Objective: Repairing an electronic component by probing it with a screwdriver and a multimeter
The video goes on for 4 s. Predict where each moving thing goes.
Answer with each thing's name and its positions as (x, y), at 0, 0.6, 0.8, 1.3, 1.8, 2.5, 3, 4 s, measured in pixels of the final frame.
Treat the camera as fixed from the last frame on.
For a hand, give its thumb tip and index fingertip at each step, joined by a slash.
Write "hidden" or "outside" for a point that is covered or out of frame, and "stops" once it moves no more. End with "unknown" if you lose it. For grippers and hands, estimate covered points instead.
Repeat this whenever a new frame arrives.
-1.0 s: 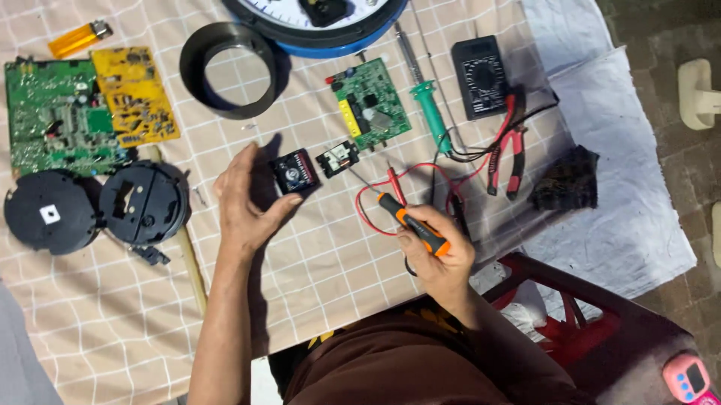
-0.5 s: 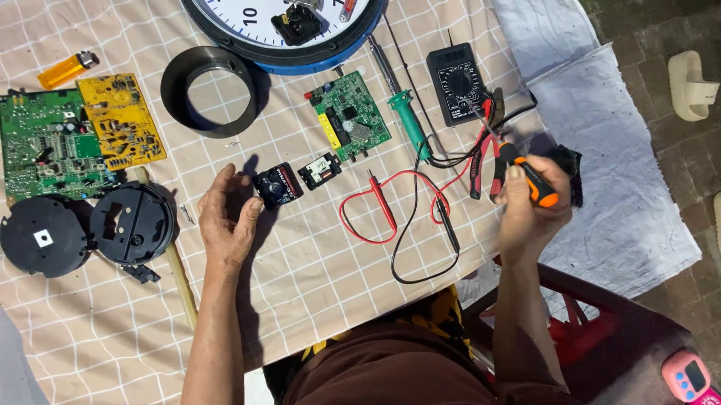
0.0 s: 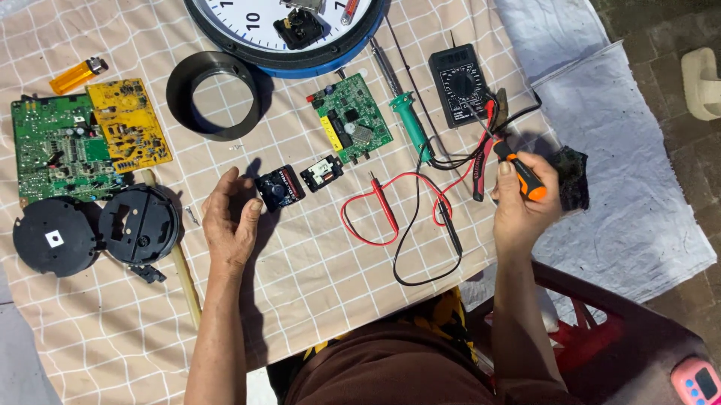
orange and black screwdriver: (513, 163) (412, 178) (393, 182) (393, 182) (393, 182) (393, 182) (393, 182) (386, 132)
red multimeter probe with lead: (383, 202) (383, 202) (383, 202) (383, 202) (383, 202) (383, 202) (383, 202) (367, 242)
left hand: (261, 200)/(235, 171) (260, 201)/(234, 171) (261, 200)/(235, 169) (254, 200)/(230, 171) (246, 199)/(228, 171) (243, 195)/(228, 170) (257, 203)/(250, 203) (353, 270)/(354, 266)
right hand: (504, 164)/(522, 154) (406, 197)/(409, 184) (409, 198)/(421, 178) (464, 77)/(468, 84) (467, 65)/(480, 70) (467, 66)/(482, 68) (462, 185)/(461, 180) (400, 157)/(409, 151)

